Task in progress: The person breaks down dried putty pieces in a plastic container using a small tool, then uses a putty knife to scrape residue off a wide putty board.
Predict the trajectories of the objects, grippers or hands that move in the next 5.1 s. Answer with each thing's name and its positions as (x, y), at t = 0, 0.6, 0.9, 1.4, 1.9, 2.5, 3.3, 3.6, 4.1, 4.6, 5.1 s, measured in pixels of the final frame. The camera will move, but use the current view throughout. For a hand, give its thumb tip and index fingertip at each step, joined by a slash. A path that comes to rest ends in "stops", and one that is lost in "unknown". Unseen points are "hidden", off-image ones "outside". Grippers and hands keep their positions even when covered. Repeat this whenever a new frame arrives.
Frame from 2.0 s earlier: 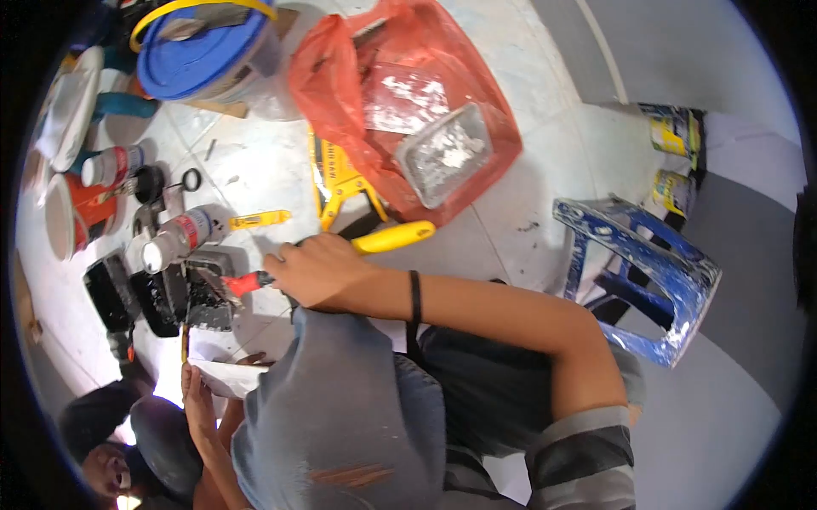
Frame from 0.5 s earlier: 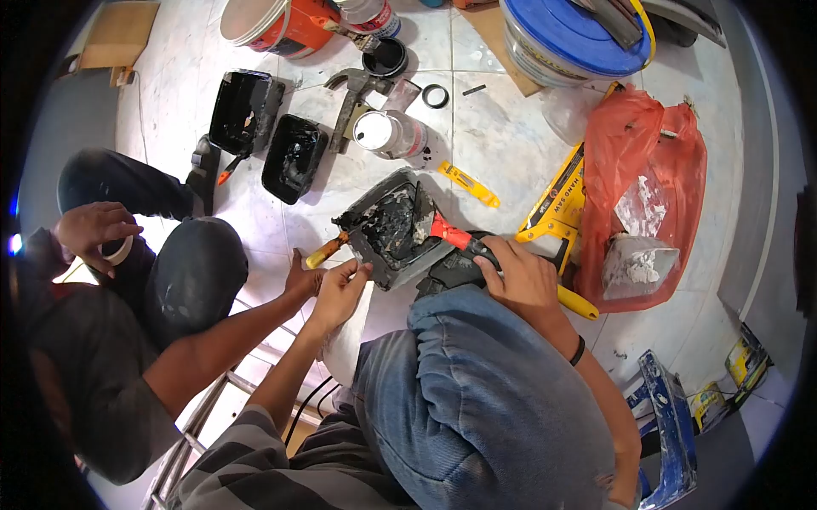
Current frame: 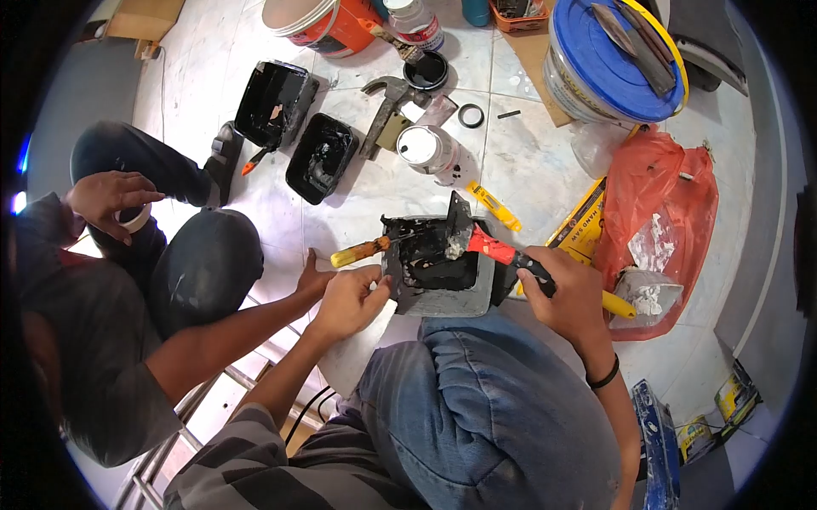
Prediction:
scraper with red, black and yellow handle: (520, 260) (553, 247) (597, 225) (564, 248) (572, 243) (574, 254) (598, 265) (584, 257) (553, 244) (551, 253) (566, 270)
gray plastic container with black putty: (438, 265) (453, 267) (458, 273) (452, 258) (460, 261) (448, 263) (429, 246) (416, 244) (423, 254) (405, 250) (355, 239)
small yellow-handled screwdriver: (373, 247) (397, 263) (397, 268) (400, 258) (414, 281) (451, 312) (441, 287) (434, 288) (441, 300) (439, 296) (445, 281)
wide white putty board: (357, 344) (361, 340) (363, 346) (362, 341) (354, 336) (352, 344) (341, 335) (336, 336) (341, 343) (334, 343) (329, 344)
left hand: (390, 284)/(375, 290) (404, 294)/(393, 290) (405, 291)/(405, 275) (400, 282)/(404, 257) (407, 306)/(406, 282) (397, 290)/(385, 288) (376, 273)/(363, 279) (373, 273)/(361, 276) (385, 283)/(373, 282) (375, 280)/(360, 281) (346, 273)/(334, 284)
right hand: (527, 271)/(531, 254) (562, 262)/(565, 242) (602, 241)/(604, 221) (576, 265)/(570, 243) (586, 259)/(580, 238) (587, 271)/(581, 247) (608, 255)/(587, 255) (590, 262)/(578, 255) (564, 264)/(563, 237) (568, 271)/(560, 245) (566, 276)/(563, 259)

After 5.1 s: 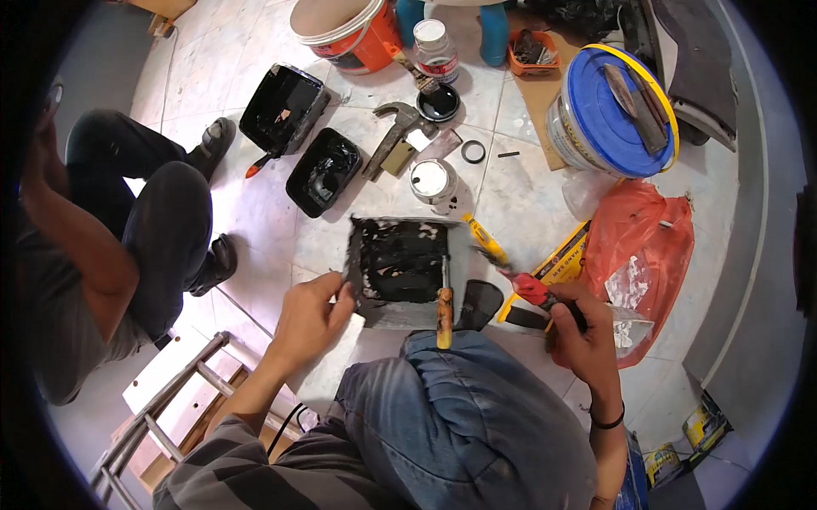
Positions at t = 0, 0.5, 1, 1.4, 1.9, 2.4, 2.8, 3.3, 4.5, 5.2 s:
scraper with red, black and yellow handle: (553, 303) (561, 304) (570, 301) (563, 313) (620, 317) (596, 304) (618, 328) (627, 319) (633, 314) (597, 321)
gray plastic container with black putty: (406, 270) (352, 239) (361, 258) stops
small yellow-handled screwdriver: (444, 306) (390, 237) (378, 231) stops
wide white putty board: (327, 357) (331, 337) (304, 333) (400, 298) (517, 262) (462, 252) (456, 242) (472, 260) (494, 270) (442, 250)
left hand: (349, 291)/(336, 299) (328, 273)/(336, 285) (287, 267)/(297, 296) (367, 176)/(386, 224) (490, 179)/(430, 122) (447, 262)/(450, 237) (446, 254)/(449, 240) (461, 271)/(462, 255) (485, 292)/(486, 272) (430, 267)/(433, 251)
right hand: (553, 309)/(550, 294) (574, 297)/(553, 301) (585, 295)/(562, 297) (513, 337)/(524, 305) (575, 312)/(572, 309) (583, 314)/(593, 289) (626, 360)/(628, 322) (630, 350)/(634, 312) (635, 350)/(644, 310) (606, 352)/(609, 312)

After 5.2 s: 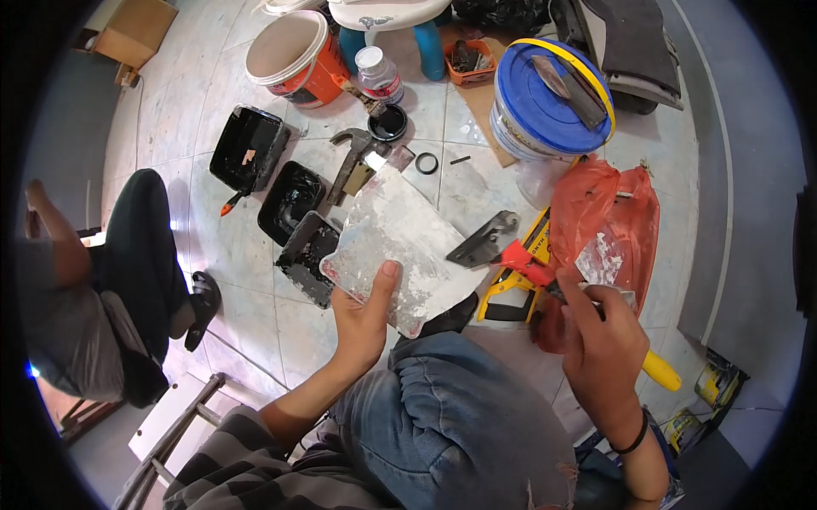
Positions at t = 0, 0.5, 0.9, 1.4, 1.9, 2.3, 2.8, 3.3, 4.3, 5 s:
scraper with red, black and yellow handle: (558, 288) (558, 284) (554, 286) (544, 279) (468, 275) (361, 271) (342, 268) (345, 269) (352, 267) (384, 296)
wide white putty board: (398, 249) (416, 254) (423, 261) (425, 259) (326, 273) (284, 304) (316, 312) (312, 313) (314, 317) (299, 306)
left hand: (388, 264)/(391, 252) (423, 285)/(424, 266) (442, 296)/(446, 277) (459, 296)/(458, 270) (331, 301)/(330, 279) (280, 321)/(284, 302) (305, 324)/(309, 308) (307, 330)/(313, 314) (305, 334)/(308, 311) (297, 319)/(299, 302)
right hand: (576, 318)/(566, 276) (574, 315)/(559, 272) (569, 316)/(558, 269) (551, 313)/(544, 261) (494, 299)/(453, 256) (393, 287)/(343, 261) (368, 282)/(327, 260) (365, 282)/(330, 261) (367, 278)/(340, 255) (403, 306)/(362, 285)

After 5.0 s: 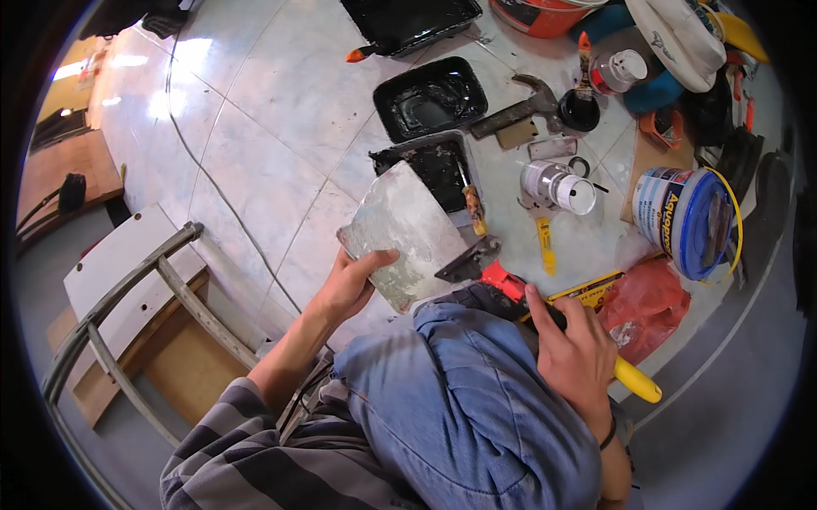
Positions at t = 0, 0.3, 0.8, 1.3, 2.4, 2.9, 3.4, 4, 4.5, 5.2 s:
scraper with red, black and yellow handle: (543, 307) (526, 290) (527, 284) (521, 273) (518, 240) (544, 254) (535, 253) (553, 305) (535, 296) (534, 302)
wide white putty board: (400, 236) (393, 234) (390, 232) (409, 244) (437, 276) (463, 255) (437, 228) (402, 217) (391, 227) (385, 225)
left hand: (394, 254)/(397, 228) (382, 248)/(385, 224) (380, 247)/(386, 224) (394, 254)/(397, 230) (419, 281)/(427, 258) (429, 292)/(476, 266) (428, 266)/(436, 247) (406, 248)/(414, 234) (401, 256)/(408, 242) (386, 252)/(393, 244)
right hand: (548, 324)/(531, 285) (539, 315)/(519, 274) (540, 310)/(518, 267) (536, 300)/(514, 258) (528, 259)/(513, 222) (520, 276)/(521, 295) (535, 265)/(535, 245) (558, 323)/(554, 287) (533, 307)/(529, 274) (532, 315)/(527, 282)

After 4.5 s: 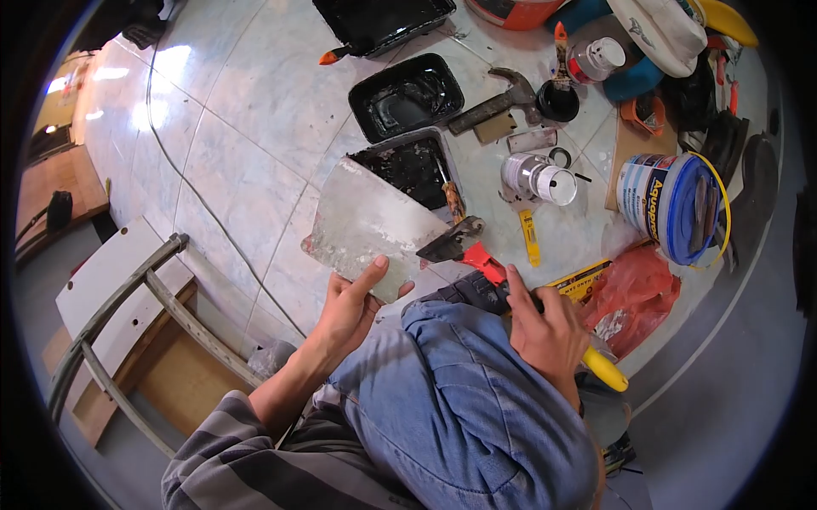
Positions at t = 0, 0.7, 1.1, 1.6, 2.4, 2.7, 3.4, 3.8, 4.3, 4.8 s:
scraper with red, black and yellow handle: (520, 289) (518, 296) (523, 286) (521, 270) (517, 261) (522, 271) (553, 295) (562, 318) (552, 323) (548, 312)
wide white putty board: (370, 228) (364, 226) (375, 225) (388, 231) (368, 222) (367, 224) (385, 215) (396, 220) (387, 230) (392, 256)
left hand: (381, 257)/(389, 242) (367, 253)/(374, 244) (398, 263)/(404, 247) (396, 258)/(399, 246) (376, 260)/(378, 248) (378, 262)/(379, 247) (386, 248)/(393, 229) (394, 255)/(397, 233) (393, 270)/(399, 246) (392, 294)/(397, 272)
right hand: (518, 301)/(512, 267) (518, 309)/(510, 276) (525, 299)/(528, 263) (520, 283)/(526, 248) (509, 265)/(509, 231) (515, 274)/(513, 245) (564, 329)/(554, 283) (573, 341)/(555, 305) (556, 350)/(548, 310) (547, 347)/(545, 301)

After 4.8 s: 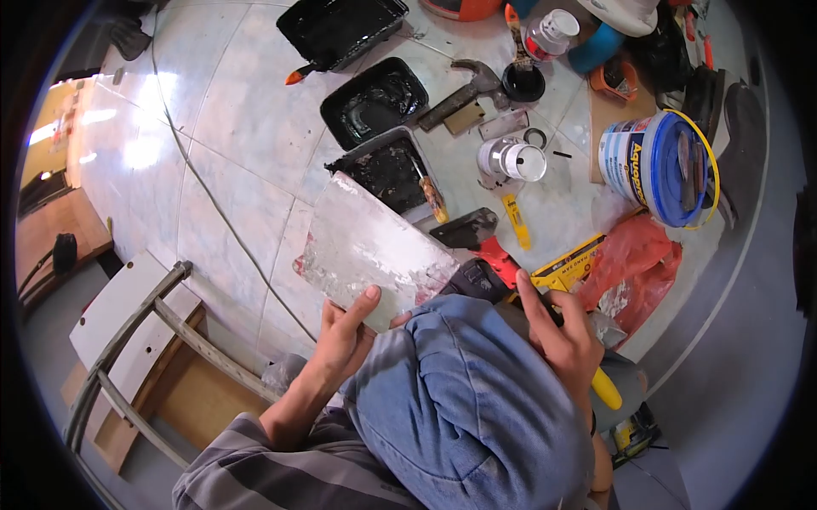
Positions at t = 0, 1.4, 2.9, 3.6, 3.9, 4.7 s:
scraper with red, black and yellow handle: (527, 288) (547, 280) (484, 259) (491, 272) (471, 214) (420, 201)
wide white putty board: (370, 252) (371, 240) (383, 261) (365, 246) (385, 256) (338, 230)
left hand: (372, 288)/(379, 268) (373, 278)/(377, 255) (387, 294)/(394, 281) (367, 278)/(375, 265) (380, 290)/(385, 273) (288, 242)/(292, 220)
right hand: (533, 324)/(521, 277) (558, 308)/(558, 263) (489, 276)/(472, 242) (497, 291)/(478, 257) (471, 222)/(463, 192) (407, 207)/(400, 191)

